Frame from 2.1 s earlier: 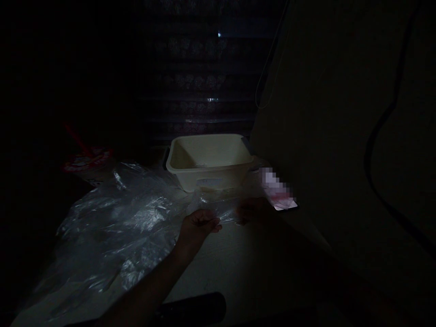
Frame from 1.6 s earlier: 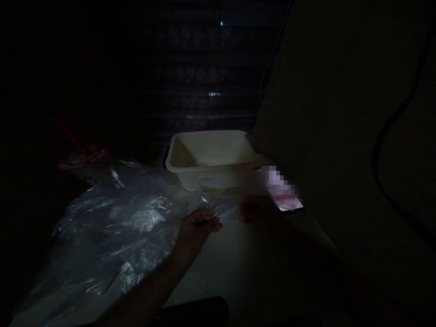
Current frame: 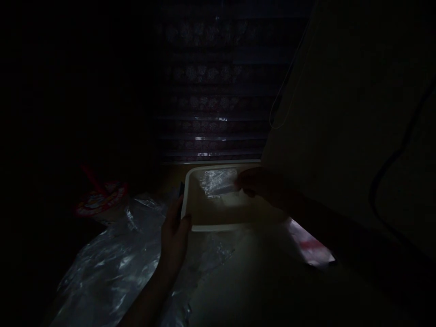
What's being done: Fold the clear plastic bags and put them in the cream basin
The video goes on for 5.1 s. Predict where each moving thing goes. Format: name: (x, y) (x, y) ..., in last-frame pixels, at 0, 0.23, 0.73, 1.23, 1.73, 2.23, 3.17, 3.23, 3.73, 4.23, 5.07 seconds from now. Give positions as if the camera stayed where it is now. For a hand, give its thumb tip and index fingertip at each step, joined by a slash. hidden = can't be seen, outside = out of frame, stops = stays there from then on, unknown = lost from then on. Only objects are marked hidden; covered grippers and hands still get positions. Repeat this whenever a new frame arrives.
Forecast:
small folded clear plastic bag: (219, 183) (213, 191) (214, 199) stops
clear plastic bag: (213, 253) (213, 253) (213, 253) (213, 253) (222, 250) (226, 243) (239, 268) (239, 270) (244, 274) (246, 271) (244, 268)
left hand: (189, 213)/(184, 196) (187, 218)/(184, 199) (188, 219)/(185, 198) (189, 210)/(186, 192) (203, 249)/(206, 227) (221, 260)/(224, 239) (225, 260)/(226, 265) (223, 259)/(223, 268) (225, 266)/(225, 273) (214, 257)/(221, 248) unknown
right hand: (237, 183)/(241, 189) (224, 193)/(230, 196) (222, 202)/(226, 204) unknown

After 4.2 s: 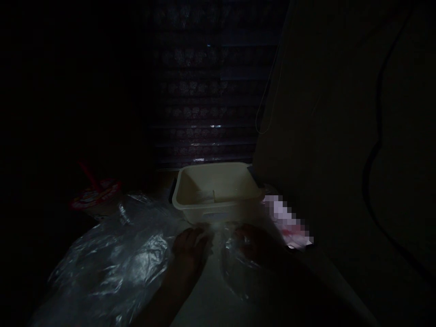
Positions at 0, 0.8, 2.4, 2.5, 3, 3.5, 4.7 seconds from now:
clear plastic bag: (233, 259) (232, 258) (234, 245) (241, 274) (239, 263) (237, 265) (236, 278)

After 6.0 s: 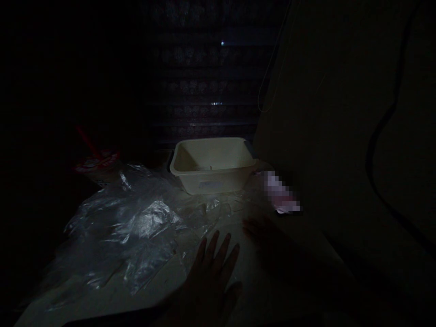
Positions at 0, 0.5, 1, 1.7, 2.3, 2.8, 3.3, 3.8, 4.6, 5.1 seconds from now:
clear plastic bag: (230, 236) (230, 237) (229, 236) (228, 239) (229, 240) (229, 242) (228, 243) (228, 243) (230, 242) (225, 249)
left hand: (239, 287)/(242, 251) (238, 304)/(245, 266) (236, 306)/(245, 270) (232, 308)/(241, 273) (226, 307)/(239, 275) (240, 303)/(253, 281) (243, 304)/(257, 286) (249, 309)/(262, 288) (261, 299)/(272, 271) (194, 228)/(208, 221)
right hand: (256, 257)/(243, 234) (260, 237)/(253, 225) (262, 240)/(255, 226) (254, 245)/(247, 222) (259, 243)/(249, 221) (250, 239)/(238, 227) (249, 231)/(236, 220) (236, 233)/(224, 218) (249, 231)/(235, 220) (244, 234)/(234, 220)

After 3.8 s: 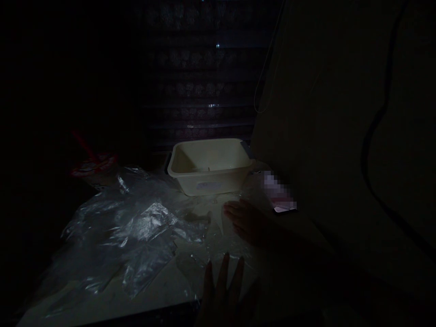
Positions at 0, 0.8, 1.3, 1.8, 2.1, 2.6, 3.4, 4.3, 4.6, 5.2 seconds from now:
clear plastic bag: (227, 243) (229, 242) (224, 249) (221, 248) (223, 249) (223, 248) (226, 252) (234, 252) stops
left hand: (248, 308)/(261, 287) (260, 298)/(270, 270) (193, 229)/(207, 222) (145, 216)/(144, 193) (193, 280)/(205, 256) (199, 257)/(201, 234) (199, 259)/(209, 233) (198, 299)/(210, 269) (199, 309)/(213, 279) (210, 302)/(218, 266)
right hand: (234, 233)/(222, 218) (247, 230)/(233, 220) (242, 234)/(233, 220) (241, 227)/(231, 214) (253, 233)/(241, 220) (243, 239)/(231, 224) (210, 238)/(198, 215) (225, 225)/(225, 229) (229, 218)/(221, 221) (238, 230)/(230, 218)

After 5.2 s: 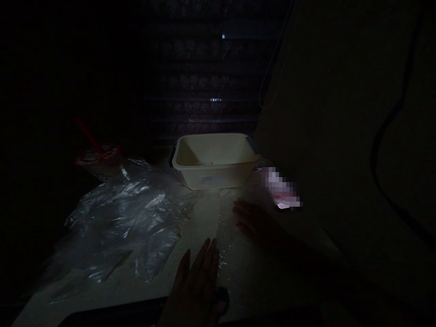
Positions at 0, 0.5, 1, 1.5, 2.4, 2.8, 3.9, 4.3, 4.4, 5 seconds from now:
left hand: (212, 293)/(221, 259) (219, 311)/(223, 276) (217, 317)/(223, 302) (224, 311)/(229, 264) (227, 319)/(237, 274) (222, 275)/(229, 243) (224, 276)/(234, 246) (243, 255)/(247, 234) (245, 254)/(248, 232) (237, 237)/(239, 215)
right hand: (241, 224)/(233, 213) (207, 250)/(207, 213) (218, 220)/(216, 197) (228, 219)/(226, 199) (242, 233)/(233, 222) unknown

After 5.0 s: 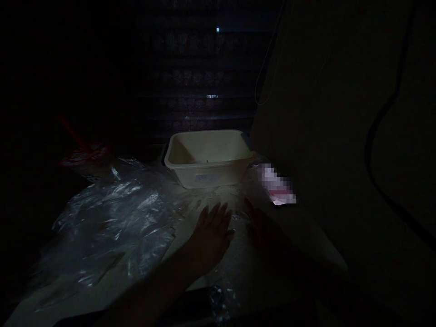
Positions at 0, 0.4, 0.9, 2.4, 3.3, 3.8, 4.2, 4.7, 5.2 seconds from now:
clear plastic bag: (230, 245) (230, 246) (231, 248) (226, 239) (223, 233) (222, 230) (220, 232) (219, 234) (219, 236)
left hand: (232, 234)/(234, 213) (230, 232)/(236, 229) (231, 250)/(235, 234) (254, 260)/(242, 225) (247, 275)/(243, 235) (250, 289)/(248, 246) (243, 291)/(244, 270) unknown
right hand: (249, 224)/(242, 199) (245, 241)/(239, 214) (249, 241)/(241, 217) (246, 250)/(241, 221) (245, 248)/(238, 224) (245, 218)/(240, 203) (224, 224)/(215, 209) (212, 228)/(202, 224) (209, 228)/(197, 223)

